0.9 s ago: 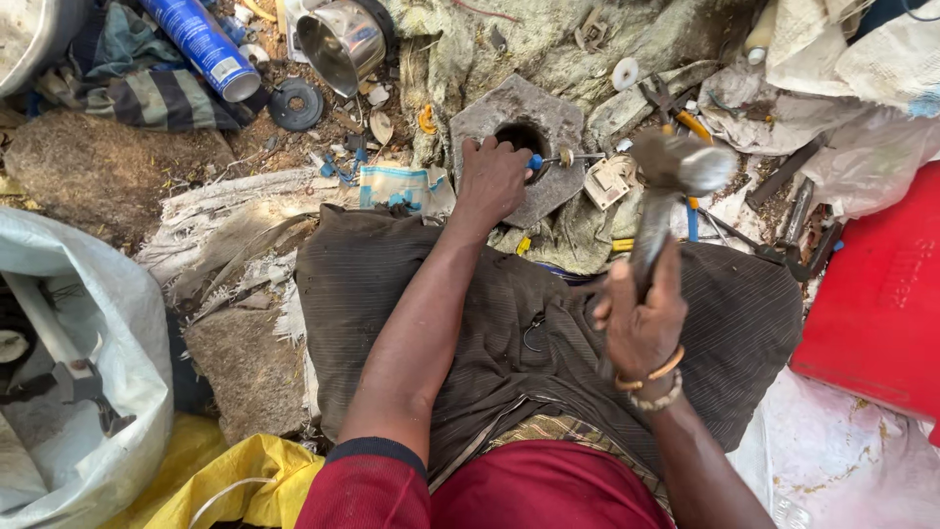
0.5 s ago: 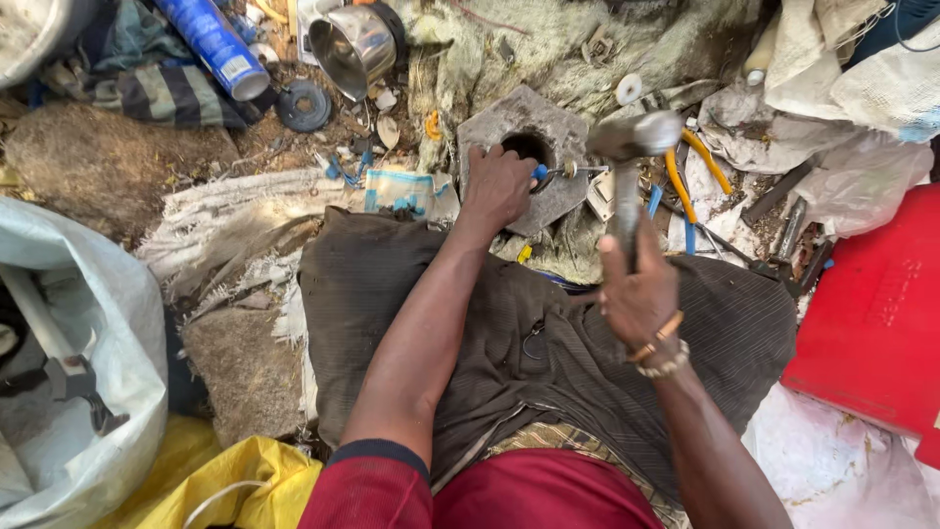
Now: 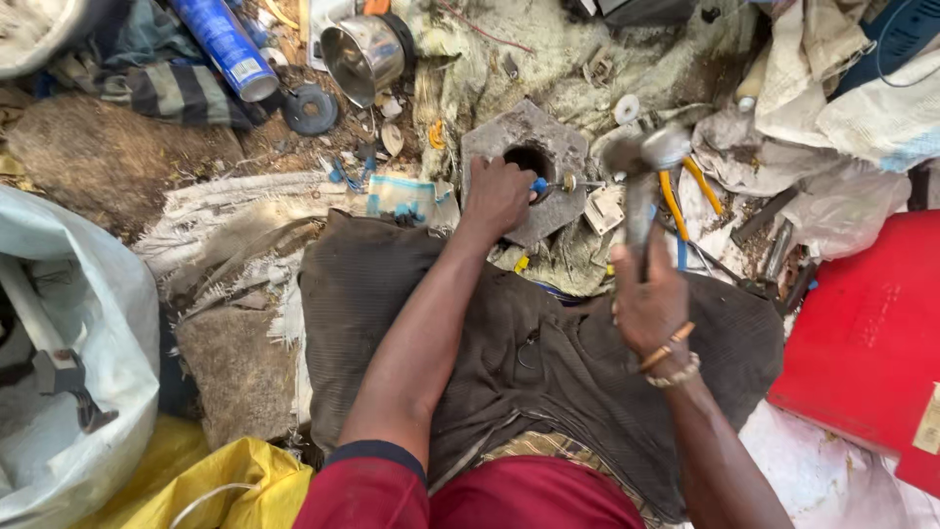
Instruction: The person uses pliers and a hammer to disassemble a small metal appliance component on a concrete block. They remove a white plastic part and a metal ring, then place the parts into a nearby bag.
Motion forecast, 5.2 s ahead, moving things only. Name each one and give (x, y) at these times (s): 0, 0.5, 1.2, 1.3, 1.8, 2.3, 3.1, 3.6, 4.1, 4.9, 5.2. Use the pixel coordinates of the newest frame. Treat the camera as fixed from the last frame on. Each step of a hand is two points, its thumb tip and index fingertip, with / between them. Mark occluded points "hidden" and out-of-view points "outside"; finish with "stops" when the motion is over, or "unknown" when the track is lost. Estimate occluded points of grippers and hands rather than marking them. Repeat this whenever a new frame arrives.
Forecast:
metal-handled hammer: (639, 203) (628, 204) (739, 226) (724, 228) (659, 255) (551, 320) (625, 264) (605, 241) (589, 233) (580, 292) (549, 309)
left hand: (523, 190)/(526, 187) (521, 192)/(528, 188) (519, 196)/(530, 188) (520, 197)/(530, 188) (526, 197)/(527, 186) (569, 201)/(563, 180) (563, 206)/(563, 181) (564, 207)/(561, 184) (563, 210)/(562, 186) (568, 210)/(564, 179) (582, 216)/(580, 187)
right hand: (623, 251)/(646, 223) (614, 248)/(636, 228) (672, 259)/(669, 250) (655, 247)/(656, 240) (631, 287)/(624, 300) (546, 325)/(535, 339) (610, 289)/(594, 299) (587, 265)/(584, 286) (581, 260)/(584, 278) (575, 300)/(561, 312) (577, 277)/(578, 263)

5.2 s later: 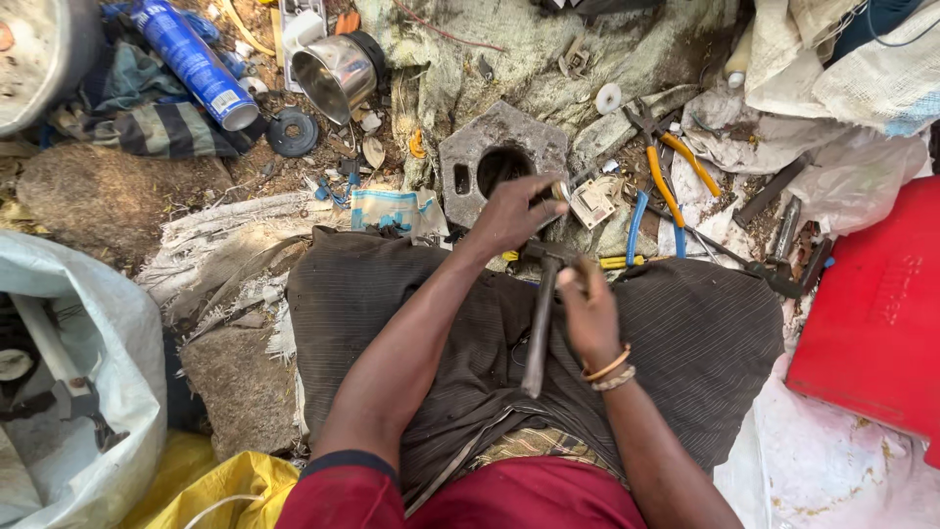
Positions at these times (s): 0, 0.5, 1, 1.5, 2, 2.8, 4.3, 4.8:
metal-handled hammer: (543, 306) (535, 330) stops
small metal shaft component with white ring and blue plastic: (561, 191) (576, 250) (584, 254) (576, 255) (547, 253) (518, 235) (503, 202) (559, 241)
left hand: (567, 210)/(565, 180) (560, 268)/(574, 230) (539, 248)/(539, 224) (557, 282)/(524, 276) (543, 270)/(523, 266) (518, 241)/(523, 240) (511, 204)/(512, 197) (556, 252)/(570, 244)
right hand: (568, 272)/(571, 257) (596, 254)/(578, 251) (607, 249)/(583, 245) (607, 253)/(572, 257) (565, 265)/(552, 248) (560, 244)/(530, 252) (435, 127)/(419, 126) (556, 270)/(552, 253)

